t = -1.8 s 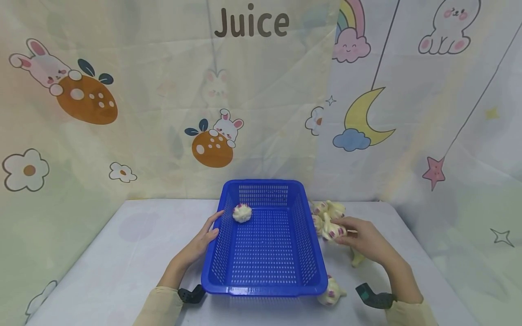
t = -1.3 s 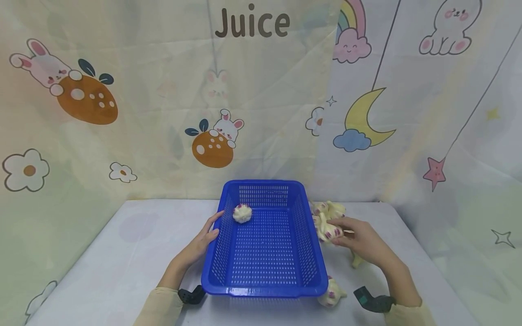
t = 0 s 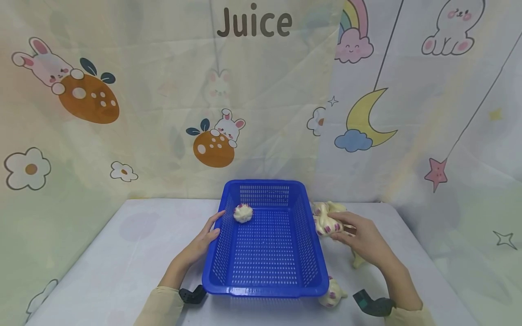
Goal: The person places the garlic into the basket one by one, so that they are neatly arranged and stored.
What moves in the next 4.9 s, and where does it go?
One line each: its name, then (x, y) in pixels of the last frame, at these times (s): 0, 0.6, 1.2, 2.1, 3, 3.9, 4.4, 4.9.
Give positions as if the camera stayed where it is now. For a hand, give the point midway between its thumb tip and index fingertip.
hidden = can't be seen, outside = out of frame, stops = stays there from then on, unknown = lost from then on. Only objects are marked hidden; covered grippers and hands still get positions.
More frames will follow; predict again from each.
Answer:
white garlic bulb with purple marks: (328, 225) (319, 228) (313, 227) (303, 227) (297, 209) (267, 189) (267, 197) (266, 206)
right hand: (332, 227) (324, 228) (318, 228) (308, 228) (304, 209) (275, 190) (275, 198) (274, 206)

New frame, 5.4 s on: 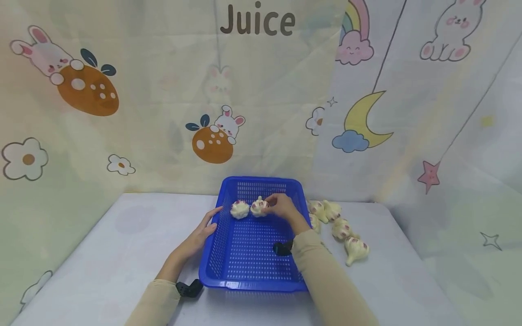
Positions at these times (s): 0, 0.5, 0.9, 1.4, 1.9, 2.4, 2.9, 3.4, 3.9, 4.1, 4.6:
right hand: (265, 206) (265, 207) (266, 208) (266, 209) (265, 209) (264, 209) (265, 208) (266, 204) (271, 197) (272, 196) (274, 185)

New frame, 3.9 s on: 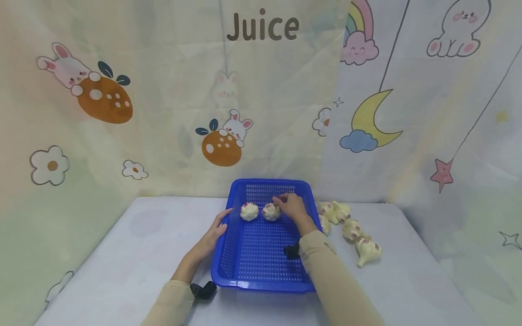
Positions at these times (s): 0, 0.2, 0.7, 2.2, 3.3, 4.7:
right hand: (279, 198) (280, 197) (282, 186) (357, 214) (336, 253) (337, 280)

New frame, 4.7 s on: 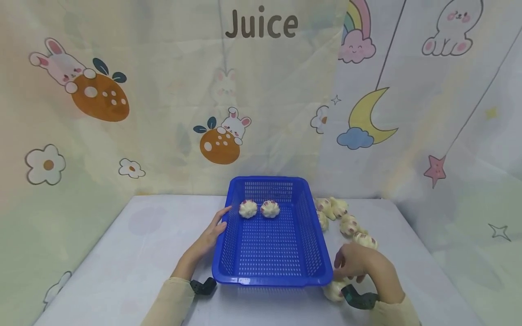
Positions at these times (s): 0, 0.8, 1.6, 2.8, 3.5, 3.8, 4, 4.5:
white garlic bulb with purple marks: (336, 289) (342, 288) (341, 271) (340, 261) (336, 250) stops
right hand: (338, 276) (344, 282) (342, 267) (338, 261) (335, 249) stops

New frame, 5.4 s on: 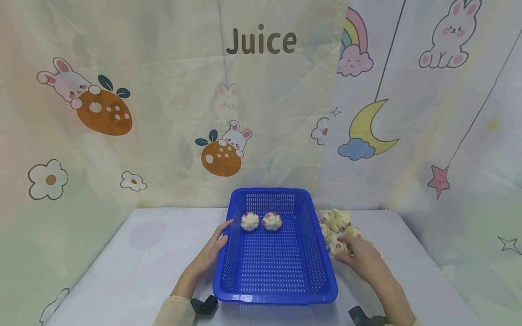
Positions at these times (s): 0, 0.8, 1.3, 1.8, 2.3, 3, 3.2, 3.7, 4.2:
white garlic bulb with purple marks: (339, 249) (339, 239) (339, 236) (337, 234) (336, 232) (332, 231) (331, 232) (328, 233) (327, 233)
right hand: (340, 251) (343, 242) (344, 238) (342, 236) (341, 235) (338, 235) (337, 235) (334, 237) (333, 238)

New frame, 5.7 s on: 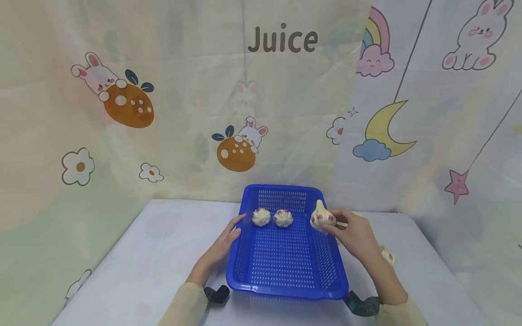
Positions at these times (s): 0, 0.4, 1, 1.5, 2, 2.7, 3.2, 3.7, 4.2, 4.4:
white garlic bulb with purple marks: (322, 218) (305, 207) (283, 206) (267, 218) (267, 229) (265, 237) stops
right hand: (329, 221) (311, 206) (287, 205) (272, 217) (272, 230) (270, 237) (270, 237) stops

